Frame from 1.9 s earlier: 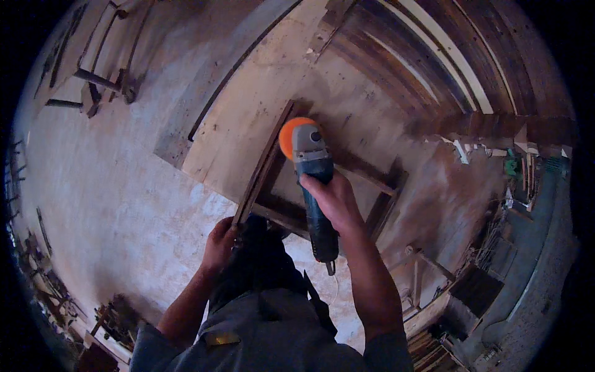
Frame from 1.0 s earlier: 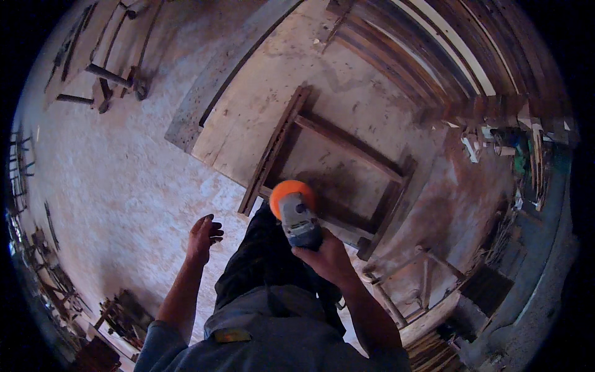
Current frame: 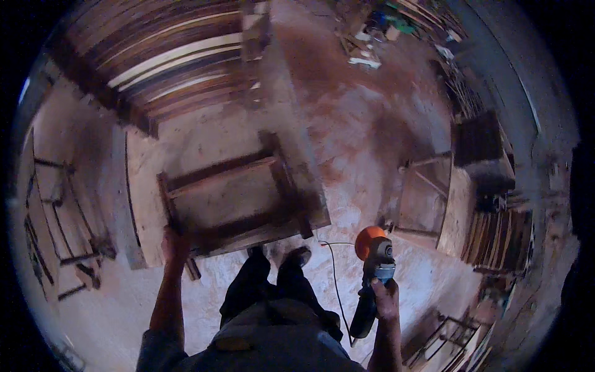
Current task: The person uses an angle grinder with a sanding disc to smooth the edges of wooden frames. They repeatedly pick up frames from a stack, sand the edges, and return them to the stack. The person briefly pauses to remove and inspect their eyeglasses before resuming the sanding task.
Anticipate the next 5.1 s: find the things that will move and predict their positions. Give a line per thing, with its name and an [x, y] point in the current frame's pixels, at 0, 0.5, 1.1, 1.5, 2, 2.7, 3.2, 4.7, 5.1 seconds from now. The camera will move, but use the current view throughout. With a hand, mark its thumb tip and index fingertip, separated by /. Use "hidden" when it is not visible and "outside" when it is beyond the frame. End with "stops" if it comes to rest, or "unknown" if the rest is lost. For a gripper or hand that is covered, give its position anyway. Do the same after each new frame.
angle grinder with orange disc: [377, 272] [391, 281] [412, 312] [424, 316] [460, 297] [419, 308] [419, 313] [374, 276] [375, 270]
wooden frame: [234, 205] [227, 200] [425, 144] [489, 130] [493, 146] [496, 148] [501, 143] stops
left hand: [186, 232]/[174, 226] [167, 226]/[166, 229] [391, 141]/[386, 141] [480, 115]/[474, 113] [491, 124]/[486, 123] [486, 132]/[481, 121] [463, 151]/[457, 138] [147, 7]/outside [140, 43]/[142, 22]
right hand: [375, 279]/[372, 277] [387, 286]/[382, 282] [409, 314]/[405, 312] [426, 314]/[416, 314] [464, 298]/[456, 298] [418, 307]/[410, 306] [420, 313]/[412, 311] [366, 294]/[355, 290] [369, 278]/[362, 275]

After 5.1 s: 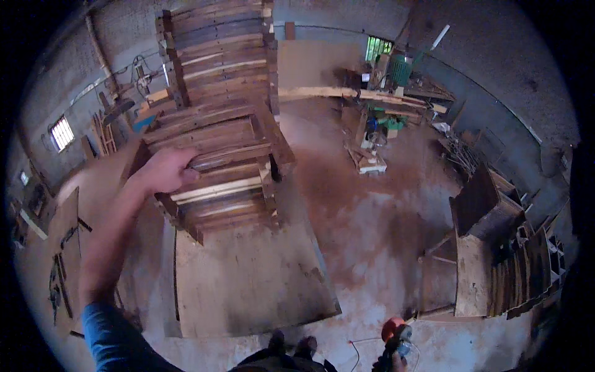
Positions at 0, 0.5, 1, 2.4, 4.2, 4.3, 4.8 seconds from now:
angle grinder with orange disc: [398, 346] [396, 338] [358, 337] [322, 294] [250, 333] [252, 337] [281, 334]
wooden frame: [209, 144] [260, 291] [262, 301] [262, 303] [248, 302] stops
left hand: [194, 178]/[193, 160] [251, 329]/[251, 323] [264, 330]/[262, 320] [219, 347]/[220, 347] [229, 355]/[234, 349] [230, 357]/[233, 351] [225, 357]/[219, 349]
right hand: [393, 353]/[387, 353] [396, 344]/[390, 344] [351, 344]/[354, 339] [317, 297]/[319, 298] [248, 341]/[253, 331] [251, 348]/[256, 337] [277, 345]/[283, 336]

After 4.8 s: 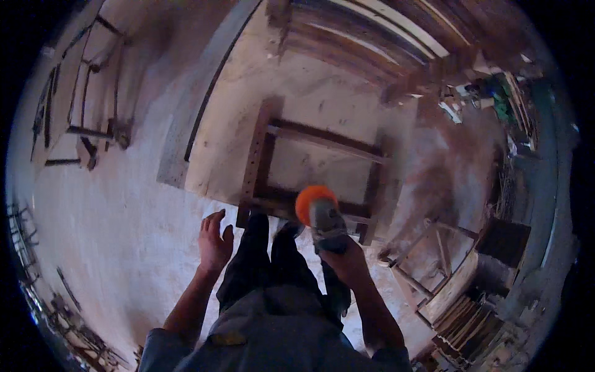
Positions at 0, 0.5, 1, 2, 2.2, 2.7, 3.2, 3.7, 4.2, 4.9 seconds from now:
angle grinder with orange disc: [330, 238] [400, 293] [391, 300] [369, 258] [363, 247] [381, 240] [385, 204] [389, 201] [324, 173] [307, 174]
wooden frame: [314, 174] [319, 176] [347, 151] [319, 159] [319, 161] [309, 173] stops
left hand: [233, 229]/[229, 213] [297, 212]/[300, 201] [330, 147]/[356, 124] [305, 167]/[314, 152] [291, 199]/[299, 183] [284, 203]/[292, 195] [287, 209]/[295, 199] [282, 216]/[289, 206] [228, 212]/[228, 205] [229, 210]/[235, 208]
right hand: [322, 253]/[328, 240] [396, 296]/[391, 291] [391, 305]/[383, 299] [364, 264]/[363, 257] [356, 255]/[358, 251] [374, 244]/[373, 241] [383, 199]/[380, 202] [387, 199]/[385, 202] [314, 180]/[319, 177] [295, 183]/[304, 178]

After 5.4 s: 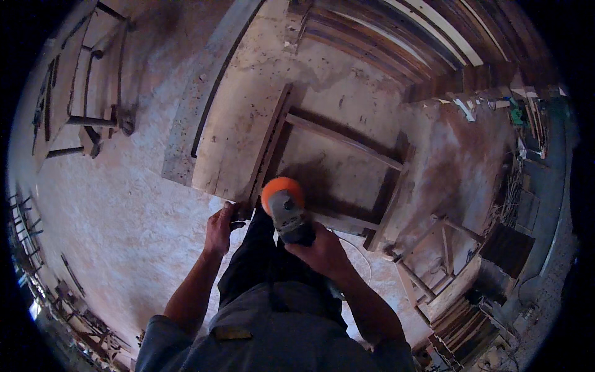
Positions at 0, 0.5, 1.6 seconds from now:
angle grinder with orange disc: [295, 229] [379, 270] [365, 341]
wooden frame: [327, 175] [328, 174] [451, 224]
left hand: [227, 202]/[242, 204] [267, 204]/[274, 187] [403, 249]/[409, 230]
right hand: [289, 247]/[302, 226] [373, 277]/[369, 269] [364, 343]/[360, 337]

